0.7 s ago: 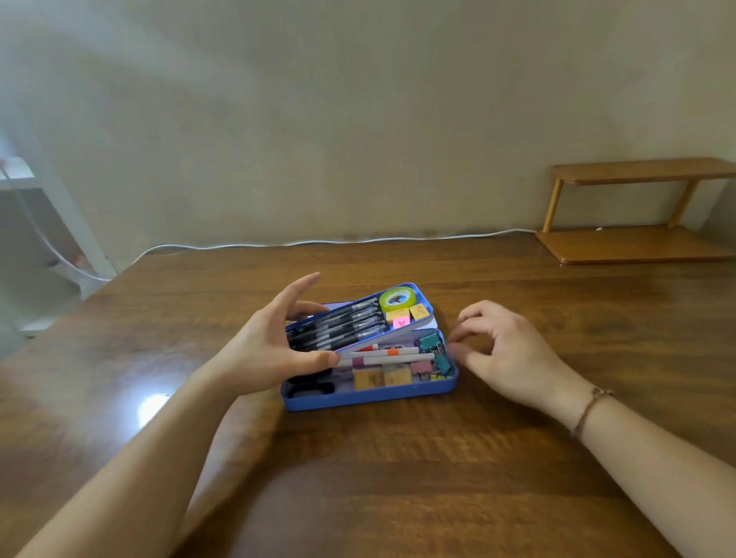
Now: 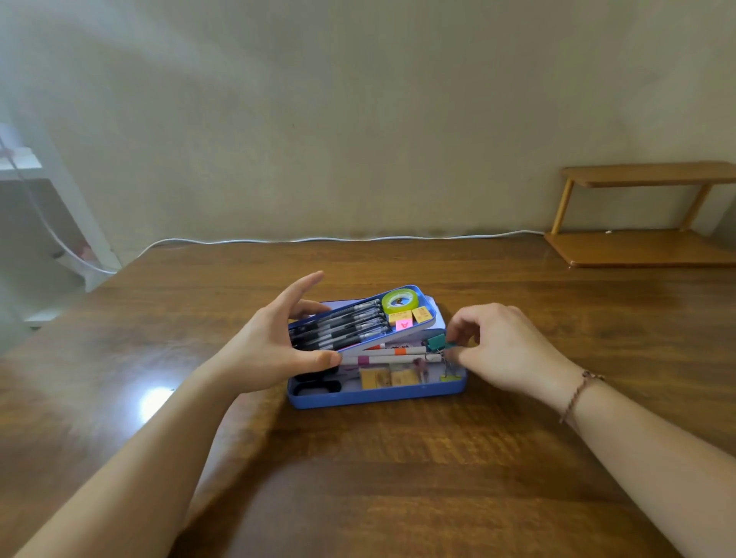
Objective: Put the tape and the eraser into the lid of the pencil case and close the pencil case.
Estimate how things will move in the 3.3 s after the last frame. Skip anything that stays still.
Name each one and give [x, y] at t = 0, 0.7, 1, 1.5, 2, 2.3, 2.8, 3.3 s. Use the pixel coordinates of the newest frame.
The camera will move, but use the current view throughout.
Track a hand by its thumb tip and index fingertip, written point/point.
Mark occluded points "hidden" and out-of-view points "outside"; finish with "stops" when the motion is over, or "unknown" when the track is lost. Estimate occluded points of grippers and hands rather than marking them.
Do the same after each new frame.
blue inner tray with pens, tape and erasers: [362, 322] [361, 320] [361, 321] [382, 340] [382, 358] [380, 360] [378, 361] hidden
left hand: [337, 354]/[326, 270] [334, 353]/[321, 268] [334, 354]/[322, 269] [361, 372]/[351, 280] [367, 389]/[363, 294] [367, 396]/[364, 305] [277, 277]/[292, 290] [328, 403]/[322, 372]
right hand: [444, 348]/[441, 338] [424, 361]/[420, 354] [420, 367]/[419, 368] [452, 306]/[446, 309] [452, 335]/[441, 317] [446, 341]/[437, 300] [447, 272]/[450, 274] [444, 381]/[444, 364]

